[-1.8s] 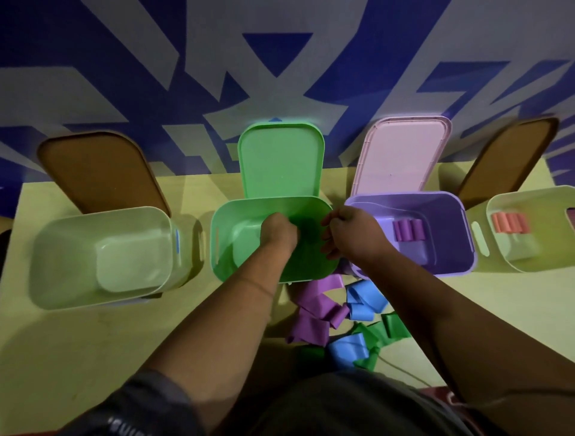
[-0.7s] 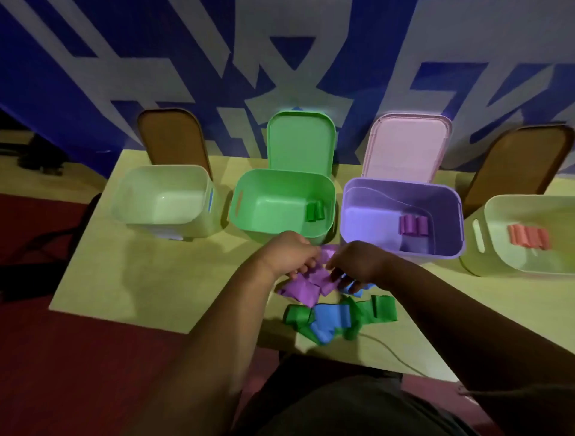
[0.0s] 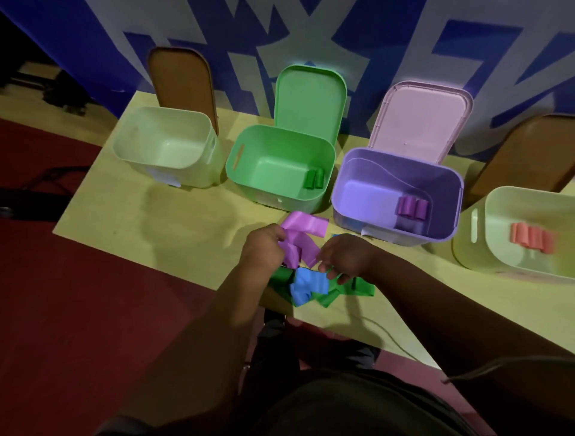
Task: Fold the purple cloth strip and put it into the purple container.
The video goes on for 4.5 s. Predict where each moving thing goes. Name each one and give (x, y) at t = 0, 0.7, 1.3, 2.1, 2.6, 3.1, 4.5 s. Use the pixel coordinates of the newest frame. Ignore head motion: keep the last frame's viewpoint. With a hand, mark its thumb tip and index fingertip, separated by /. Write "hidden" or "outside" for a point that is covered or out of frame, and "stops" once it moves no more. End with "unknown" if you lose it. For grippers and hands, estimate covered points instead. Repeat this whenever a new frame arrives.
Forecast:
purple cloth strip: (299, 228) (299, 172) (450, 41) outside outside outside (543, 62)
left hand: (274, 250)/(285, 246) (311, 113)/(324, 116) (525, 19)/(494, 48) outside outside outside outside
right hand: (325, 261)/(320, 265) (332, 131)/(332, 130) outside outside outside outside unknown

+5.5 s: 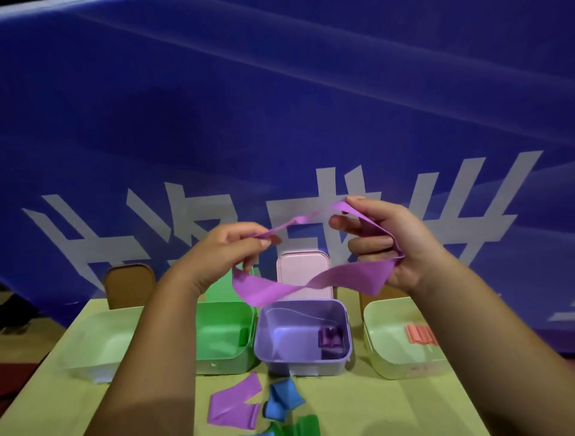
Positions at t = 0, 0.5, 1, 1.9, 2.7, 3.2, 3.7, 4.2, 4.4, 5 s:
purple cloth strip: (310, 283) (320, 254) (310, 250) (306, 263) (295, 253) (285, 246) (270, 174) (268, 54) (268, 25) (332, 1)
left hand: (267, 241)/(280, 241) (285, 220)/(299, 206) (292, 213)/(303, 197) (292, 210)/(299, 202) (275, 194)/(277, 185) (263, 182)/(267, 180) (241, 72)/(248, 74) outside outside outside
right hand: (349, 203)/(341, 216) (324, 208)/(324, 218) (313, 214)/(316, 229) (308, 224)/(318, 235) (298, 205)/(293, 212) (296, 190)/(288, 194) (285, 78)/(271, 94) outside outside outside

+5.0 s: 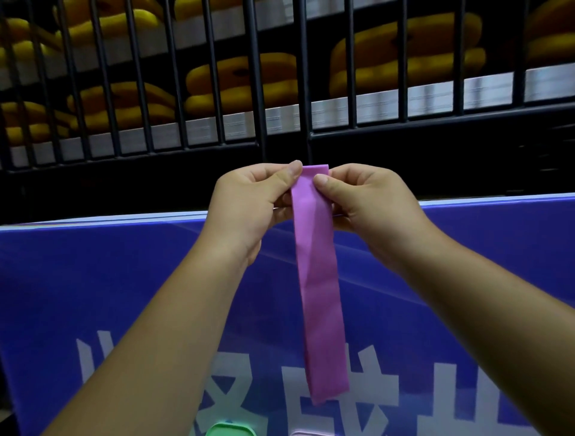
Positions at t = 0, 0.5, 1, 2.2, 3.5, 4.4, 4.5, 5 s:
purple cloth strip: (319, 279) (325, 270) (322, 281) (311, 298) (335, 337) (298, 349) (285, 346) (230, 344)
left hand: (297, 168)/(305, 176) (306, 184)/(312, 185) (309, 188)/(312, 199) (301, 220)/(302, 211) (318, 239)/(317, 222) (282, 269)/(284, 259) (274, 273)/(276, 262) (225, 296)/(225, 282)
right hand: (319, 180)/(314, 191) (326, 187)/(324, 197) (324, 199)/(316, 197) (315, 210)/(310, 208) (339, 238)/(332, 232) (303, 273)/(304, 264) (296, 275)/(295, 266) (243, 291)/(239, 287)

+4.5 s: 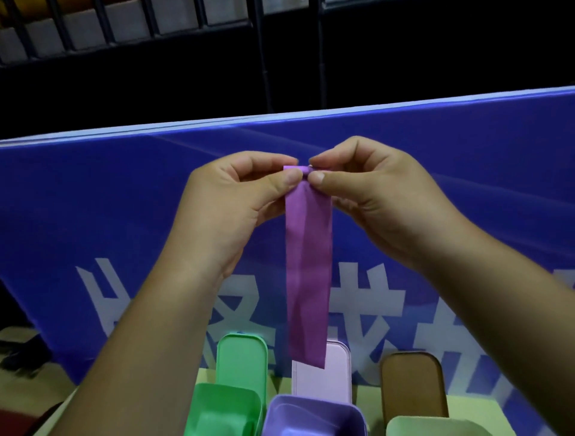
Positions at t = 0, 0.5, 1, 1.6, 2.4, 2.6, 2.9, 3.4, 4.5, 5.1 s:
purple cloth strip: (308, 263) (239, 263) (188, 292) (163, 327) (162, 324) (156, 322) (151, 327) (149, 327) (147, 344) (142, 351)
left hand: (292, 177)/(293, 164) (229, 212)/(228, 196) (185, 243)/(184, 228) (153, 282)/(159, 266) (156, 295)/(164, 282) (150, 290)/(158, 278) (147, 283)/(154, 276) (144, 294)/(148, 278) (135, 318)/(140, 305) (137, 322)/(142, 304)
right hand: (320, 180)/(318, 169) (251, 204)/(245, 202) (202, 239)/(197, 229) (179, 278)/(172, 268) (178, 284)/(171, 272) (174, 283)/(170, 272) (170, 285)/(167, 275) (163, 287)/(164, 281) (153, 311)/(152, 302) (153, 316)/(158, 303)

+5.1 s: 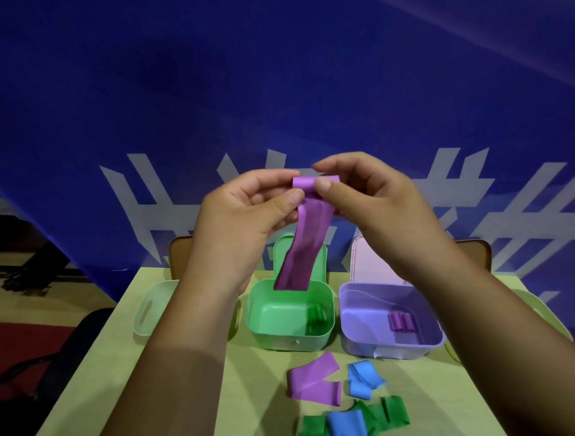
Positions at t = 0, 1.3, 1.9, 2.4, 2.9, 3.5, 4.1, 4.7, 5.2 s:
purple cloth strip: (310, 229) (405, 237) (516, 241) outside outside outside (570, 266) (559, 255) (543, 247)
left hand: (295, 197)/(295, 177) (381, 211)/(382, 194) (476, 212)/(479, 199) (568, 232)/(545, 209) (551, 247)/(539, 219) (533, 242)/(527, 217) (523, 249)/(537, 221) (513, 244)/(517, 219) (504, 238)/(502, 216)
right hand: (323, 187)/(319, 174) (413, 203)/(402, 199) (515, 204)/(497, 203) outside/(558, 215) outside/(565, 225) (567, 240)/(562, 225) (557, 236)/(530, 234) (557, 228)/(535, 227) (538, 234)/(527, 217)

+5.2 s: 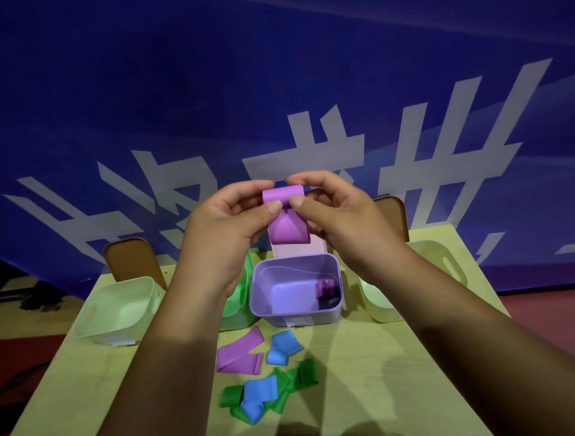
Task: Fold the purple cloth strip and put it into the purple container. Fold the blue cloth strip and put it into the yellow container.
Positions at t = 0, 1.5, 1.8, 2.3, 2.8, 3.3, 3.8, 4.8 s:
purple cloth strip: (286, 213) (302, 239) (304, 256) (308, 284) (313, 288) (308, 288) stops
blue cloth strip: (284, 347) (284, 347) (284, 347) (284, 347) (284, 347) (284, 347) (284, 347) (273, 338)
left hand: (274, 207)/(270, 185) (302, 241)/(304, 236) (307, 260)/(303, 255) (302, 286)/(308, 286) (298, 284)/(305, 286) (302, 281)/(303, 285) (271, 302)/(275, 303) (279, 343)/(272, 342)
right hand: (297, 198)/(292, 183) (299, 252)/(306, 233) (298, 269)/(305, 249) (331, 270)/(320, 265) (335, 269)/(321, 266) (331, 271)/(322, 268) (299, 309)/(290, 304) (289, 340)/(279, 336)

